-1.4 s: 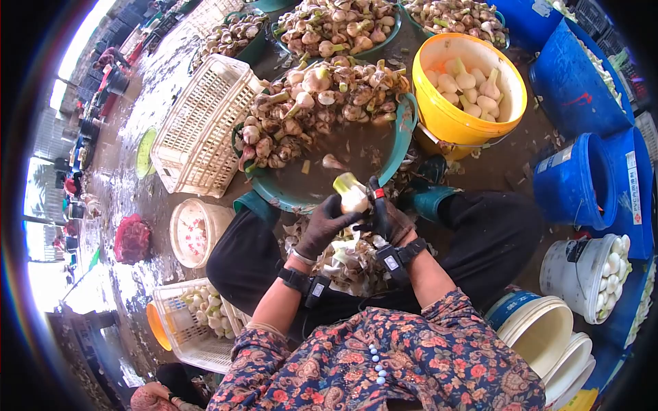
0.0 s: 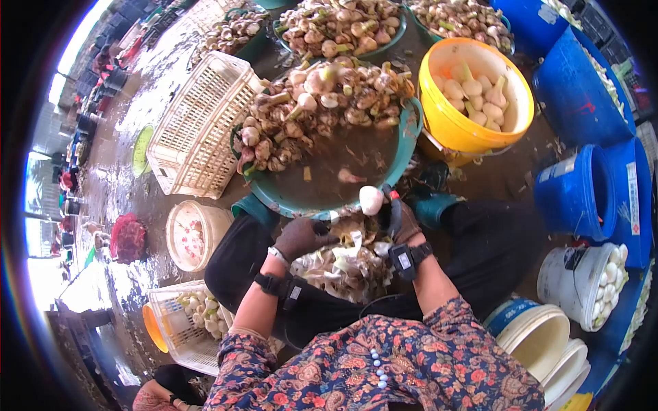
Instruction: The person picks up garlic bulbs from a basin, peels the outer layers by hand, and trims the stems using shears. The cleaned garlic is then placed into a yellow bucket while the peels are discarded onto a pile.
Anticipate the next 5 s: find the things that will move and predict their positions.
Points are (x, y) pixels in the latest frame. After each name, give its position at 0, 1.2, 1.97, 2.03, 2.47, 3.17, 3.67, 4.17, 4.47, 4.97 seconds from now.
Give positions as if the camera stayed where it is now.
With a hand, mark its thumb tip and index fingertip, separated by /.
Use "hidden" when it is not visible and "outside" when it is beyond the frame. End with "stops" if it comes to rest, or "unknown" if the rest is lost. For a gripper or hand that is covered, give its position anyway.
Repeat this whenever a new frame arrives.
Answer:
small knife with red band: (393, 194) (379, 199) (389, 201) (381, 206) (368, 223) (395, 203) (366, 234) (391, 203) (400, 198) (400, 186)
garlic bulb with green stem: hidden (365, 202) (380, 210) (377, 216) (356, 229) (365, 240) (334, 226) (366, 204) (376, 200) hidden
small slender garlic bulb: (347, 176) (347, 176) (347, 176) (347, 176) (347, 176) (347, 176) (347, 176) (347, 176) (347, 176) (373, 173)
left hand: (334, 243)/(322, 230) (375, 219)/(364, 194) (371, 227)/(351, 194) (366, 222)/(350, 186) (359, 223)/(359, 220) (350, 250)/(355, 241) (329, 219)/(322, 207) (303, 221)/(317, 218) (333, 263)/(332, 243) (374, 184)/(373, 175)
right hand: (390, 185)/(378, 193) (375, 191)/(372, 197) (385, 193)/(370, 199) (373, 202)/(371, 202) (361, 216)/(370, 198) (385, 198)/(381, 200) (348, 233)/(342, 208) (385, 196)/(370, 199) (398, 189)/(387, 188) (395, 176)/(391, 190)

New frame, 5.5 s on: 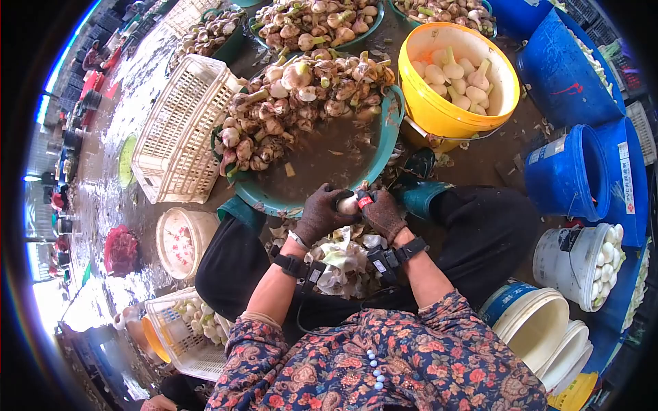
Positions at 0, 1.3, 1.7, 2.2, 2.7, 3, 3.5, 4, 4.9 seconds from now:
small knife with red band: (364, 200) (365, 220) (357, 207) (355, 203) (359, 194) (359, 192) (360, 207) (355, 205) (350, 222)
small slender garlic bulb: (349, 204) (337, 222) (332, 205) (325, 206) hidden hidden hidden hidden hidden
garlic bulb with ragged skin: hidden hidden hidden hidden hidden (316, 174) (336, 207) (336, 203) (333, 221)
left hand: (356, 217)/(350, 194) (338, 230)/(338, 218) (325, 221)/(321, 207) (332, 219)/(328, 201) (275, 154)/(261, 147) (308, 189)/(308, 177) (330, 215)/(333, 202) (337, 212)/(329, 210) (336, 232)/(337, 226)
right hand: (357, 193)/(361, 203) (350, 213)/(334, 201) (346, 202)/(341, 193) (346, 193)/(339, 205) (352, 184)/(344, 194) (353, 181)/(343, 201) (352, 203)/(348, 211) (346, 201)/(337, 203) (343, 219)/(347, 218)

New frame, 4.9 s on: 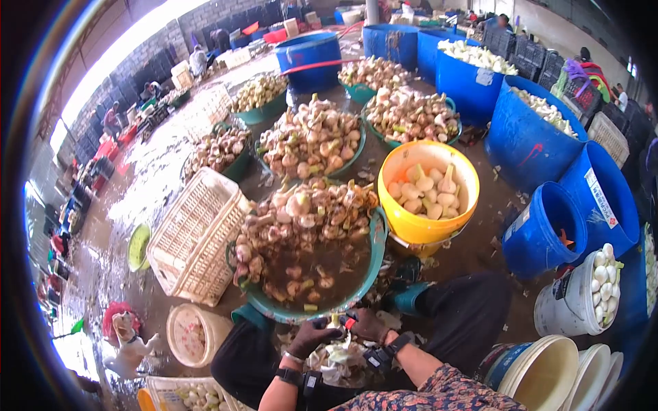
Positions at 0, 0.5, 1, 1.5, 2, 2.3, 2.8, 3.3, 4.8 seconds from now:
small knife with red band: (349, 323) (348, 317) (345, 325) (352, 307) (371, 298) (366, 305) (341, 324) (353, 309) (350, 322)
garlic bulb with ragged skin: (334, 323) (338, 324) (329, 314) (338, 313) (358, 304) (319, 303) hidden hidden hidden
large round garlic bulb: hidden hidden hidden hidden hidden hidden hidden (340, 310) (329, 323)
left hand: (337, 330)/(337, 326) (345, 332)/(336, 317) (324, 322)/(320, 309) (312, 314)/(319, 310) (327, 329)/(313, 315) (323, 303)/(322, 300) (317, 290)/(307, 273) (344, 320)/(335, 302) (321, 325)/(318, 314)
right hand: (342, 320)/(346, 320) (341, 312)/(337, 313) (335, 326)/(330, 302) (347, 303)/(343, 303) (353, 310)/(351, 300) (361, 300)/(354, 308) (334, 321)/(334, 320) (343, 301)/(351, 309) (339, 319)/(329, 305)

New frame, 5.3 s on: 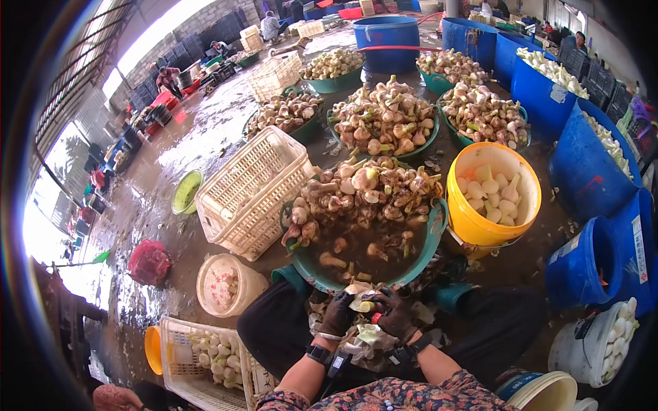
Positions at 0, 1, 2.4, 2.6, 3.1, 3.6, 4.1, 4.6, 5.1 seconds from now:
small knife with red band: (376, 317) (410, 287) (417, 293) (423, 290) (426, 290) (427, 229) (400, 299) (410, 295) (402, 297)
large round garlic bulb: (362, 300) (396, 290) (396, 291) (402, 286) (404, 291) (408, 102) hidden hidden hidden
brownish garlic bulb with stem: hidden hidden hidden hidden hidden (380, 266) (385, 299) (392, 298) (390, 306)
left hand: (364, 304)/(366, 292) (387, 298)/(383, 288) (378, 272)/(377, 267) (390, 284)/(391, 281) (381, 269)/(376, 256) (384, 267)/(383, 260) (392, 310)/(388, 290) (397, 310)/(388, 284) (376, 293)/(379, 296)
right hand: (373, 313)/(370, 297) (403, 279)/(404, 277) (409, 289)/(391, 282) (418, 285)/(400, 278) (421, 284)/(406, 280) (421, 220)/(415, 231) (396, 293)/(397, 300) (405, 290)/(392, 294) (393, 300)/(385, 296)

